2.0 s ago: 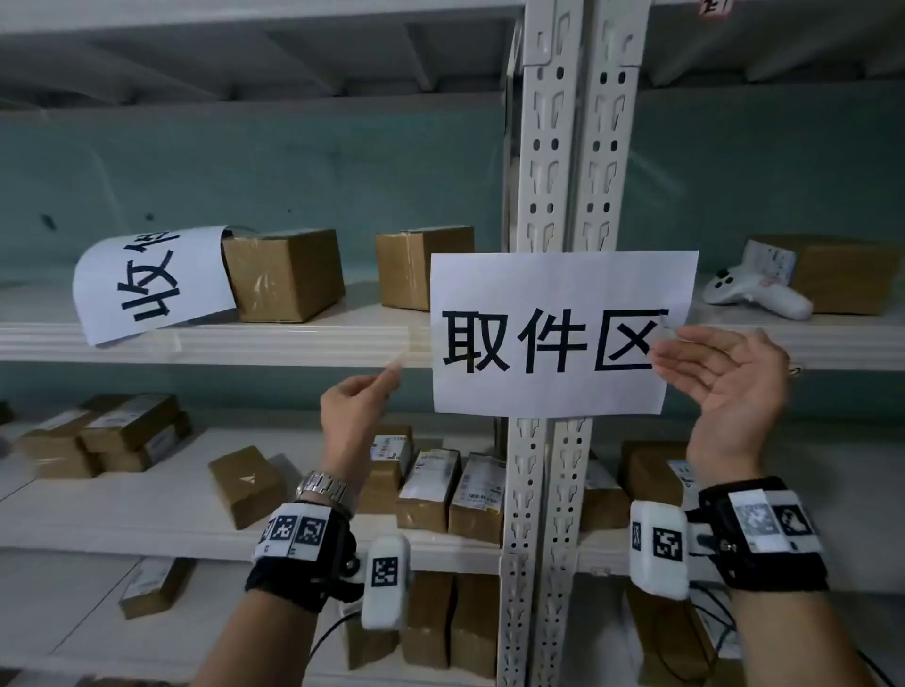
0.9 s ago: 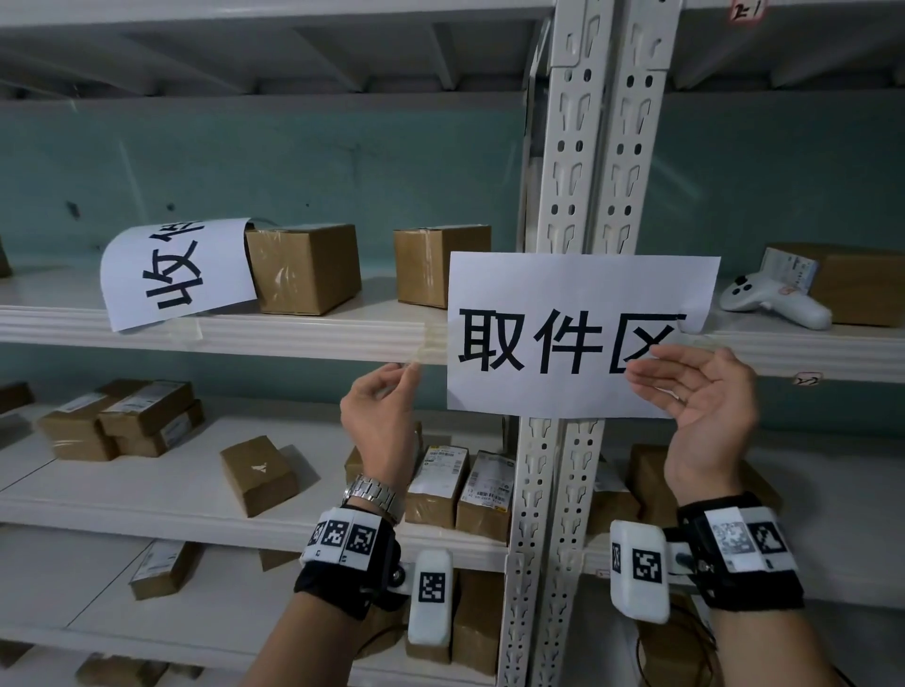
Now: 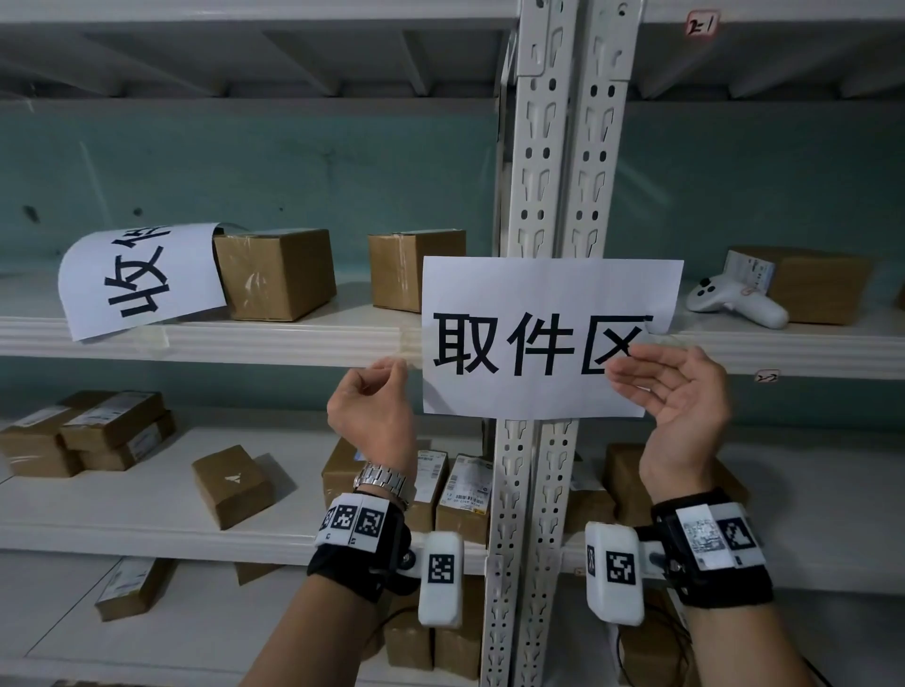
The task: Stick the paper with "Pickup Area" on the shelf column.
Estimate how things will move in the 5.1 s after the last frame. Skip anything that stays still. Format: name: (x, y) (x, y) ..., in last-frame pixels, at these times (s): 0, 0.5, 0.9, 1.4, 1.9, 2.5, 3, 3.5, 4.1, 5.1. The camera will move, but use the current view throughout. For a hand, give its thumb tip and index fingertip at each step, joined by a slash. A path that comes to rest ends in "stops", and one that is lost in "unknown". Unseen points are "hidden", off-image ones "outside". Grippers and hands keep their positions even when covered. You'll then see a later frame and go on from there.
white paper sign 取件区 (Pickup Area): (546, 339) (546, 339) (546, 339) (546, 339) (545, 337) (542, 338) (543, 340) (544, 346) (564, 349) (571, 357)
left hand: (400, 365)/(397, 373) (405, 360)/(389, 360) (396, 360)/(357, 345) (409, 344)/(397, 339) (413, 350)/(406, 354) (404, 344)/(402, 341) (417, 352)/(414, 356) (420, 351)/(417, 354) (445, 353)/(438, 358) (454, 357)/(446, 360)
right hand: (697, 351)/(634, 349) (677, 358)/(618, 357) (680, 365)/(620, 363) (685, 370)/(626, 368) (683, 377)/(624, 377) (662, 377)/(607, 376) (656, 376)/(604, 378) (667, 381)/(649, 376) (659, 355)/(636, 362) (682, 350)/(652, 354)

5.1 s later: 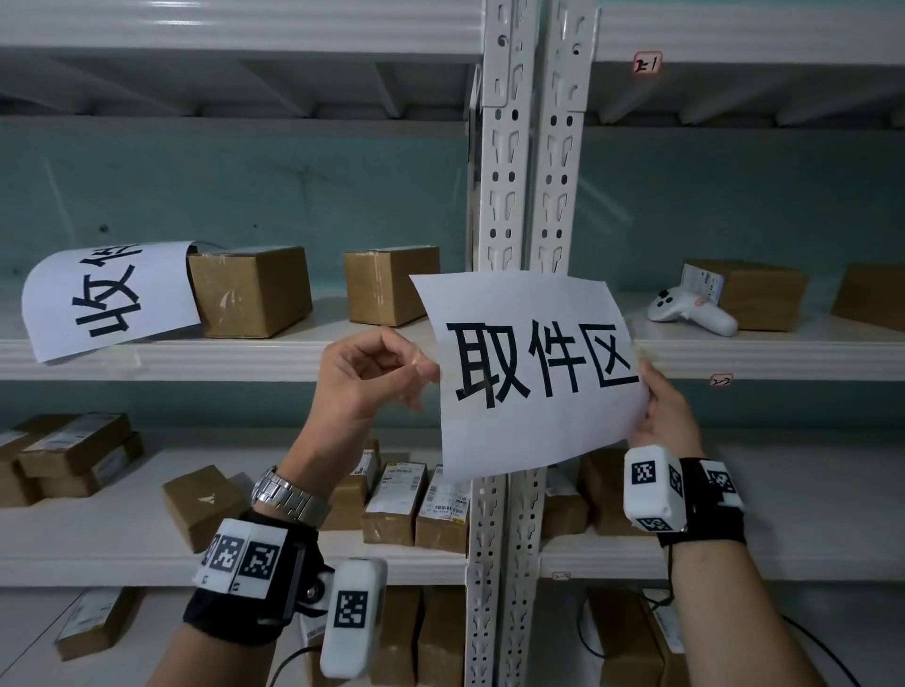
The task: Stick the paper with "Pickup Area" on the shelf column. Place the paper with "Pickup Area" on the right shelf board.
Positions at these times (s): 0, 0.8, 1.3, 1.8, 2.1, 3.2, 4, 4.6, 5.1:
white paper sign 取件区 (Pickup Area): (539, 367) (597, 334) (632, 343) (674, 323) (670, 330) (719, 273) (732, 279) (723, 276) (723, 276)
left hand: (428, 369)/(421, 372) (458, 340)/(450, 336) (508, 356)/(479, 307) (543, 344)/(519, 307) (524, 317)/(515, 318) (356, 354)/(343, 335) (356, 352)/(340, 333) (380, 367)/(369, 343) (382, 375)/(367, 348)
right hand: (642, 357)/(615, 362) (715, 368)/(722, 347) (760, 374)/(773, 351) (738, 387)/(729, 370) (716, 382)/(730, 356) (720, 295)/(737, 296) (753, 275)/(736, 297) (680, 341)/(662, 356) (620, 308)/(616, 336)

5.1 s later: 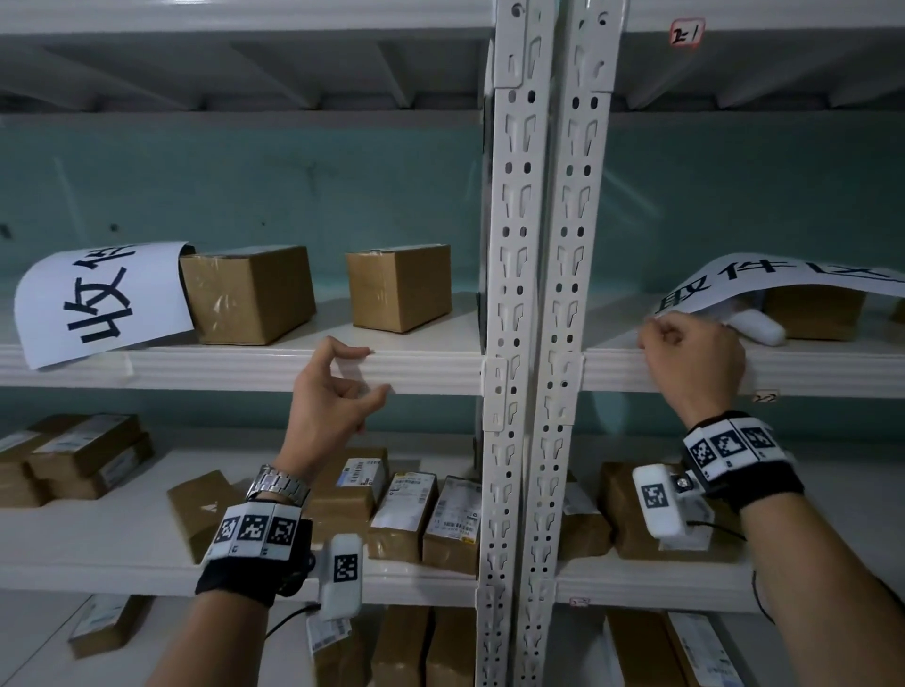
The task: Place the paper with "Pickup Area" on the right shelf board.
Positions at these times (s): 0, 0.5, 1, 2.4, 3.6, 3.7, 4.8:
left hand: (385, 388)/(368, 358) (373, 371)/(368, 359) (376, 369)/(375, 355) (342, 300)/(362, 334) (389, 379)/(388, 341) (372, 381)/(386, 341) (367, 347)/(387, 340)
right hand: (651, 315)/(646, 346) (644, 330)/(648, 352) (639, 351)/(650, 372) (647, 340)/(660, 370) (653, 340)/(657, 370) (653, 340)/(659, 370) (781, 380)/(815, 361)

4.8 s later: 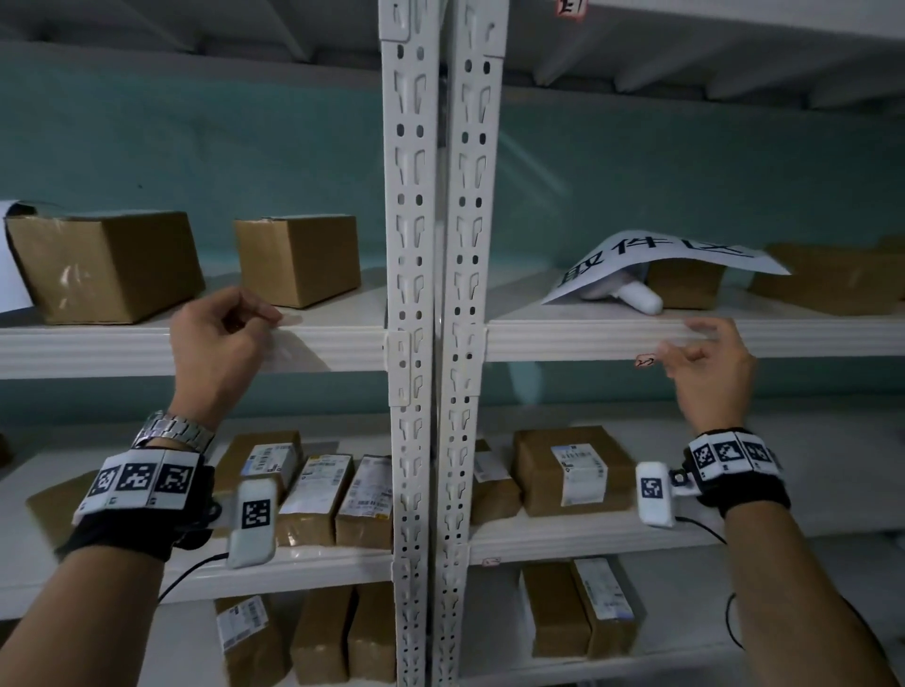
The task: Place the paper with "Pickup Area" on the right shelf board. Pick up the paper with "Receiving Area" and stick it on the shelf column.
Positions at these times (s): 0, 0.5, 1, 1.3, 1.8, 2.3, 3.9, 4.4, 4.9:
white paper sign 收件区 (Receiving Area): (11, 259) (11, 259) (11, 259) (11, 259) (11, 259) outside (50, 282) (195, 327) (408, 323)
left hand: (256, 323)/(280, 315) (267, 317)/(284, 314) (268, 314)/(283, 311) (263, 315)/(277, 313) (115, 288)/(125, 274) outside outside (134, 249)/(189, 222) (292, 275)/(295, 272)
right hand: (656, 345)/(683, 327) (634, 345)/(661, 322) (663, 337)/(691, 322) (692, 341)/(693, 323) (605, 287)/(611, 270) (509, 271)/(505, 251) (409, 316)/(402, 324) (497, 277)/(415, 323) (564, 266)/(555, 255)

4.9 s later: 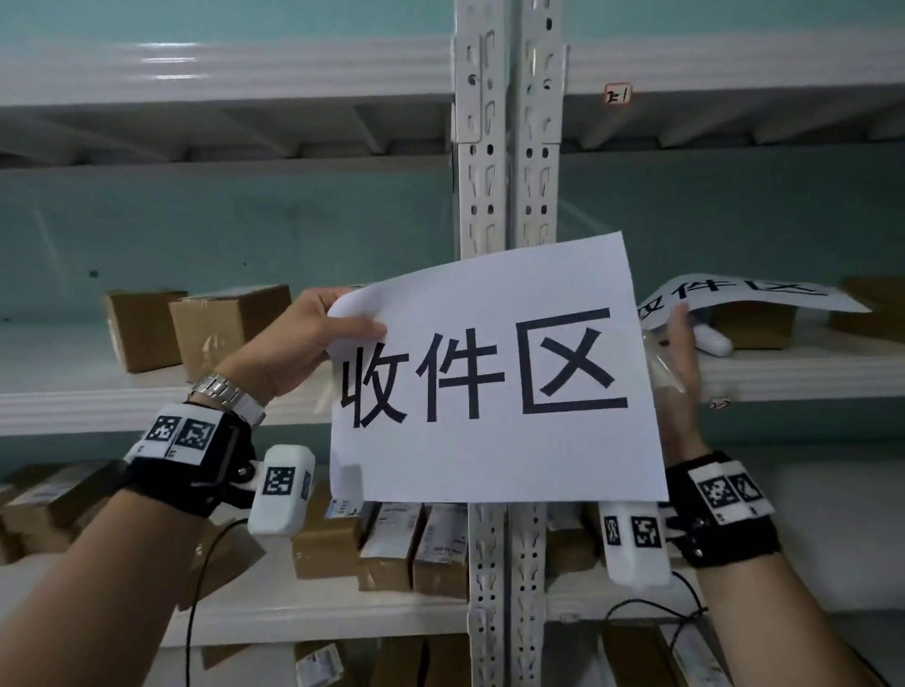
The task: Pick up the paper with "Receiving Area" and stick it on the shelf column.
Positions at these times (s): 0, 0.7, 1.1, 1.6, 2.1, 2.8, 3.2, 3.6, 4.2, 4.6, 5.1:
white paper sign 收件区 (Receiving Area): (495, 375) (479, 395) (475, 408) (489, 406) (490, 384) (506, 391) stops
left hand: (388, 337)/(394, 335) (380, 353)/(381, 355) (375, 361)/(378, 366) (392, 359)/(390, 344) (388, 341)/(379, 320) (418, 351)/(403, 332) (414, 363)/(403, 348) (417, 359)/(397, 352) (413, 350)/(392, 344) (411, 354)/(390, 347) (408, 347)/(389, 340)
right hand: (630, 318)/(619, 308) (616, 360)/(613, 380) (627, 389)/(627, 399) (637, 371)/(641, 371) (638, 376)/(640, 373) (642, 381)/(661, 380) stops

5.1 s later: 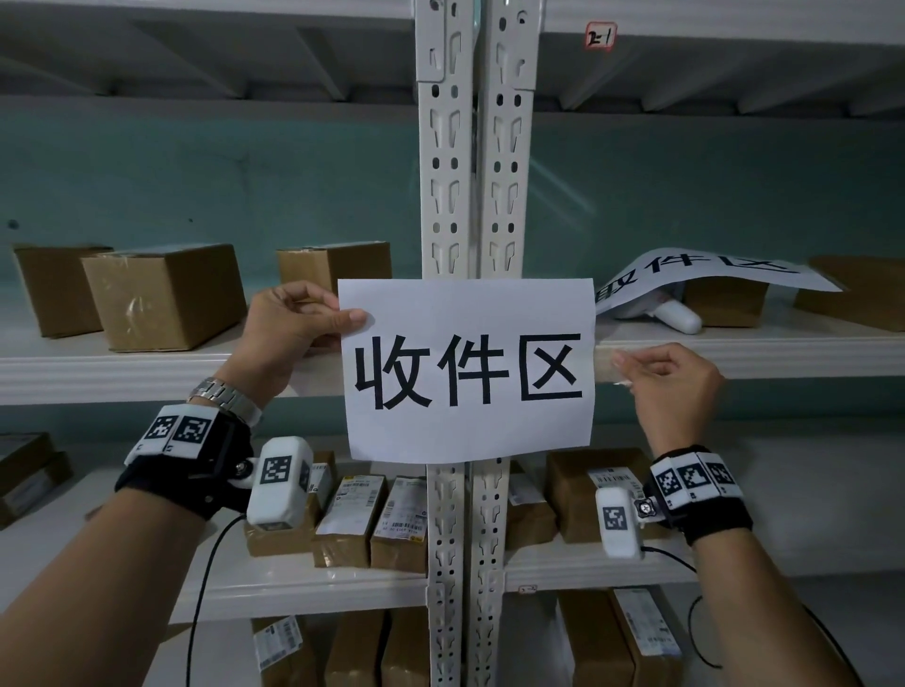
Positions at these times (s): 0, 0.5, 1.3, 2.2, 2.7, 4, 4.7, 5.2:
left hand: (360, 315)/(340, 308) (361, 315)/(340, 309) (363, 319)/(343, 311) (351, 366)/(342, 341) (323, 375)/(328, 355) (361, 374)/(333, 349) (347, 353)/(331, 349) (352, 382)/(336, 349)
right hand: (615, 354)/(631, 358) (634, 358)/(657, 373) (621, 363)/(634, 385) (551, 336)/(596, 290) (561, 336)/(596, 295) (595, 367)/(596, 326) (578, 366)/(594, 329) (574, 368)/(595, 327)

